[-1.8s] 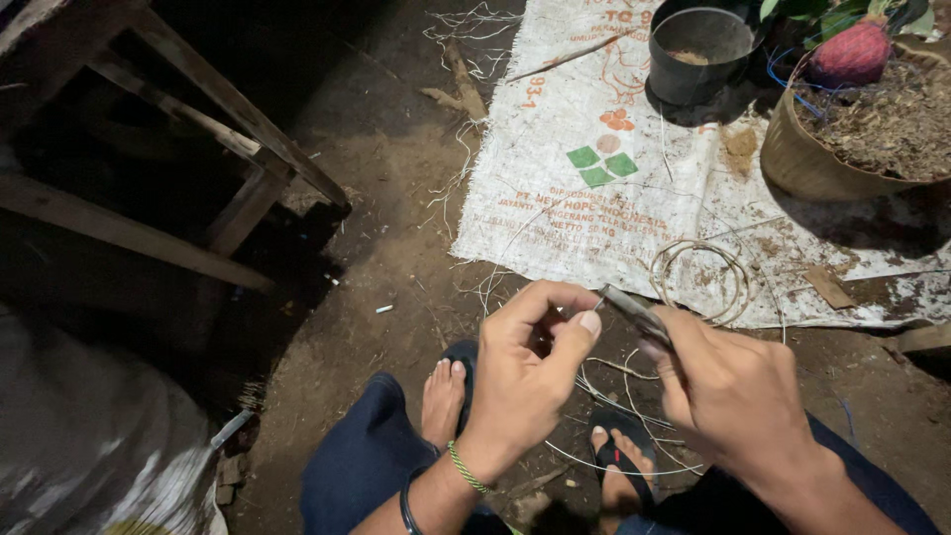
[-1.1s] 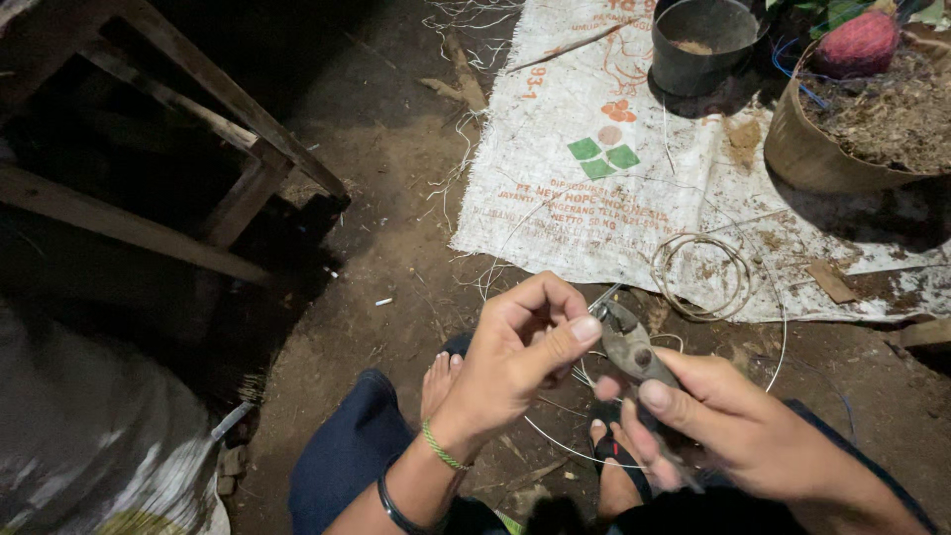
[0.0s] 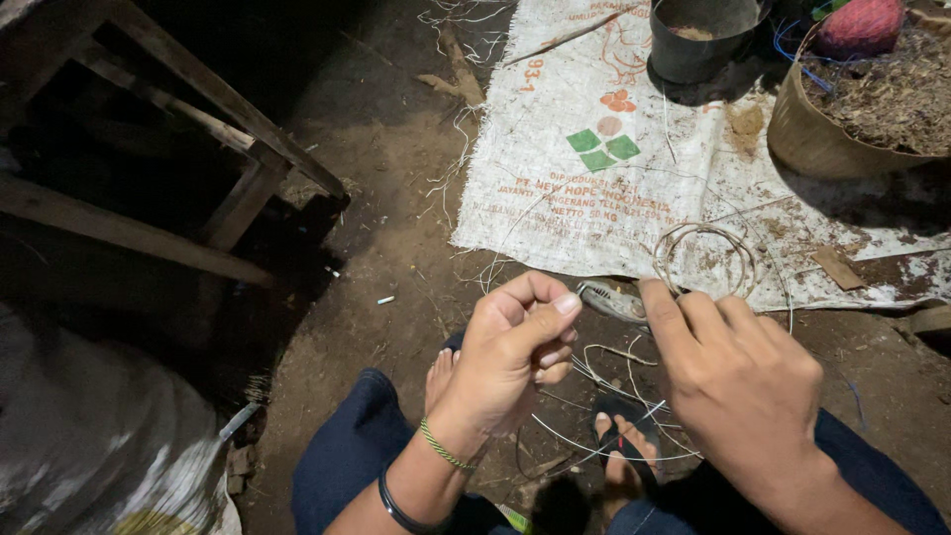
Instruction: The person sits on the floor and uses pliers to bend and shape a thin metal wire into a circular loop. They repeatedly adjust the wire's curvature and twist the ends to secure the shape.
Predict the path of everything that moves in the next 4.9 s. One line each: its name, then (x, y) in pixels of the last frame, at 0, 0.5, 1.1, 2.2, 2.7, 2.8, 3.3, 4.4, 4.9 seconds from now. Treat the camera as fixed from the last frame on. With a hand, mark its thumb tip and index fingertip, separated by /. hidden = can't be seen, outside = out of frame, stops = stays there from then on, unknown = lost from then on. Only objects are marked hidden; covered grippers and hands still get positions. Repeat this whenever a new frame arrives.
metal pliers: (624, 305) (618, 324) (816, 230) (687, 285) (649, 313) (648, 314) (649, 316) (678, 310) (681, 305)
thin silver wire loop: (632, 425) (577, 491) (622, 372) (586, 420) (584, 459) (584, 463) (642, 512) (641, 503) (609, 505)
left hand: (567, 303)/(566, 309) (570, 307)/(563, 314) (470, 244)/(477, 248) (510, 271)/(508, 266) (564, 302)/(561, 298) (565, 303)/(561, 298) (568, 306)/(566, 299) (572, 320)/(585, 291) (562, 323)/(585, 290)
right hand: (675, 334)/(655, 280) (631, 361)/(635, 332) (776, 233)/(763, 228) (645, 303)/(637, 284) (613, 343)/(601, 330) (615, 345)/(603, 334) (619, 349)/(604, 341) (631, 343)/(621, 289) (644, 343)/(606, 304)

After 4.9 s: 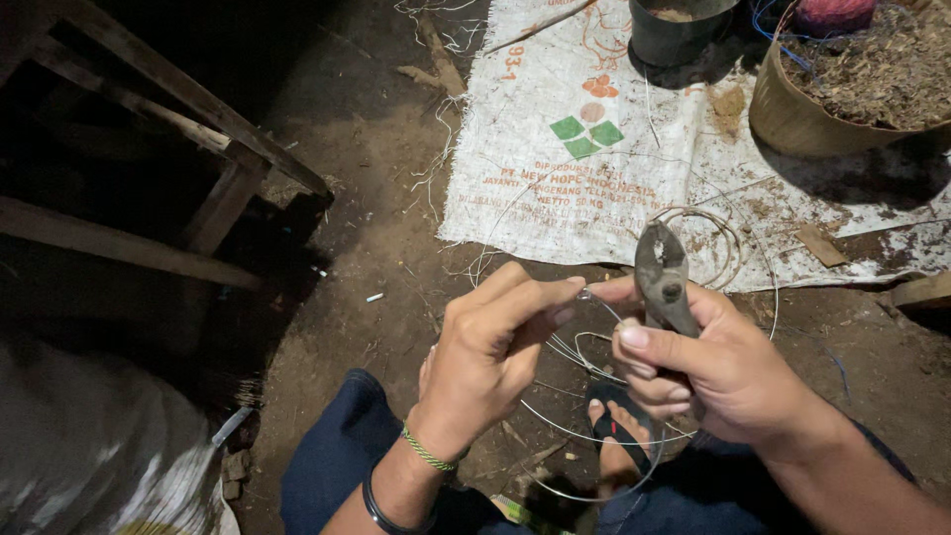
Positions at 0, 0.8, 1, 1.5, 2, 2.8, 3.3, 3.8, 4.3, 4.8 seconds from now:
metal pliers: (669, 294) (610, 331) (638, 309) (639, 280) (634, 284) (642, 288) (635, 309) (609, 340) (631, 401) (645, 297)
thin silver wire loop: (602, 498) (493, 432) (329, 393) (281, 327) (321, 449) (347, 340) (329, 327) (396, 450) (435, 477) (477, 408)
left hand: (549, 317)/(571, 283) (483, 247)/(482, 216) (514, 259)/(485, 193) (541, 328)/(574, 288) (552, 332)/(582, 316) (566, 352)/(596, 339) (557, 362)/(588, 351) (410, 208)/(395, 176) (480, 216)/(479, 215) (454, 194)/(458, 191)
right hand: (633, 334)/(594, 296) (584, 354)/(578, 350) (597, 337)/(591, 327) (625, 313)/(617, 277) (665, 325)/(636, 263) (678, 331)/(641, 270) (663, 345)/(653, 308) (650, 364)/(625, 329) (615, 407)/(603, 387) (629, 322)/(604, 306)

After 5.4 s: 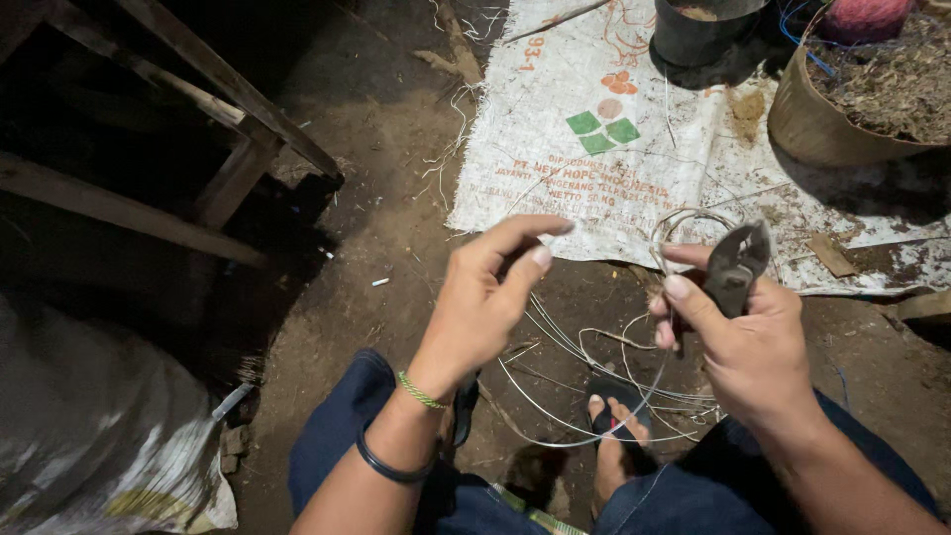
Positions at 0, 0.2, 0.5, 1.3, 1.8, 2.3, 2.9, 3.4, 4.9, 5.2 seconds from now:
metal pliers: (731, 276) (717, 287) (713, 294) (735, 288) (773, 285) (768, 285) (738, 286) (679, 316) (609, 340) (605, 341)
thin silver wire loop: (557, 444) (639, 499) (642, 495) (644, 494) (646, 501) (631, 506) (629, 503) (616, 503) (613, 511) (612, 511)
left hand: (539, 252)/(557, 231) (562, 279)/(581, 254) (569, 289)/(591, 265) (560, 314)/(612, 275) (538, 347)/(583, 302) (535, 297)/(532, 292) (547, 295)/(542, 285) (607, 308)/(610, 293) (514, 328)/(551, 310) (512, 330)/(552, 311)
right hand: (676, 286)/(668, 259) (664, 299)/(649, 270) (661, 310)/(643, 286) (679, 312)/(652, 302) (737, 314)/(729, 333) (708, 298)/(689, 301) (678, 296)/(665, 298) (627, 311)/(615, 314) (621, 363)/(595, 324) (622, 369)/(599, 331)

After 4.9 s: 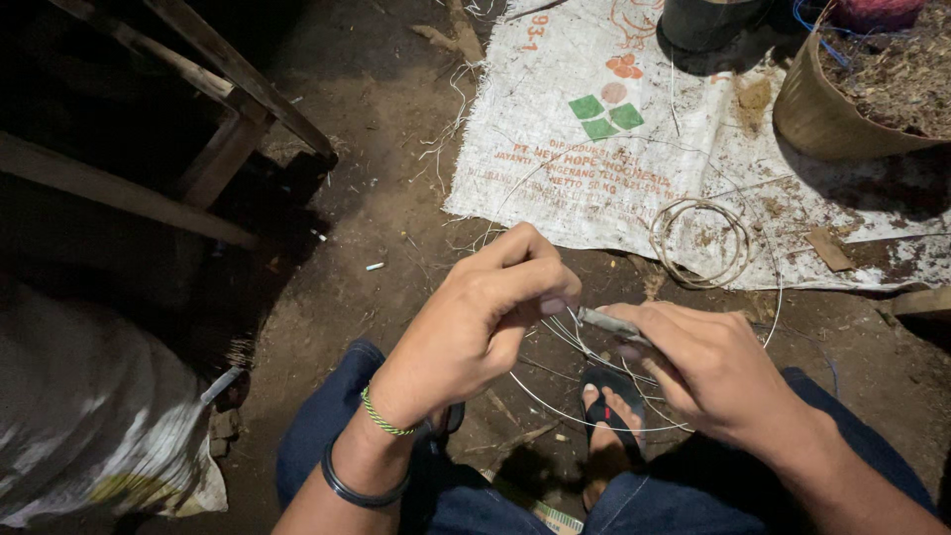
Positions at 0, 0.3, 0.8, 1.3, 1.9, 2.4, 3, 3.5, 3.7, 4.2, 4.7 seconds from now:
metal pliers: (618, 328) (614, 330) (615, 327) (608, 309) (611, 299) (631, 291) (721, 246) (719, 251) (732, 256) (745, 311) (754, 314)
thin silver wire loop: (621, 502) (620, 502) (621, 504) (624, 506) (631, 506) (641, 504) (630, 501) (631, 503) (634, 504) stops
left hand: (523, 314)/(563, 297) (521, 316)/(565, 297) (521, 318)/(564, 295) (523, 322)/(565, 281) (530, 313)/(568, 268) (509, 300)/(544, 259) (476, 211)/(482, 209) (465, 215)/(469, 214) (509, 232)/(511, 228) (580, 336)/(613, 317) (585, 317)/(594, 306)
right hand: (630, 353)/(604, 312) (630, 359)/(608, 319) (633, 363)/(623, 332) (630, 349)/(614, 316) (627, 334)/(615, 298) (627, 317)/(615, 307) (671, 273)/(663, 267) (675, 271)/(672, 267) (682, 278)/(672, 271) (668, 317)/(669, 303) (673, 317)/(676, 302)

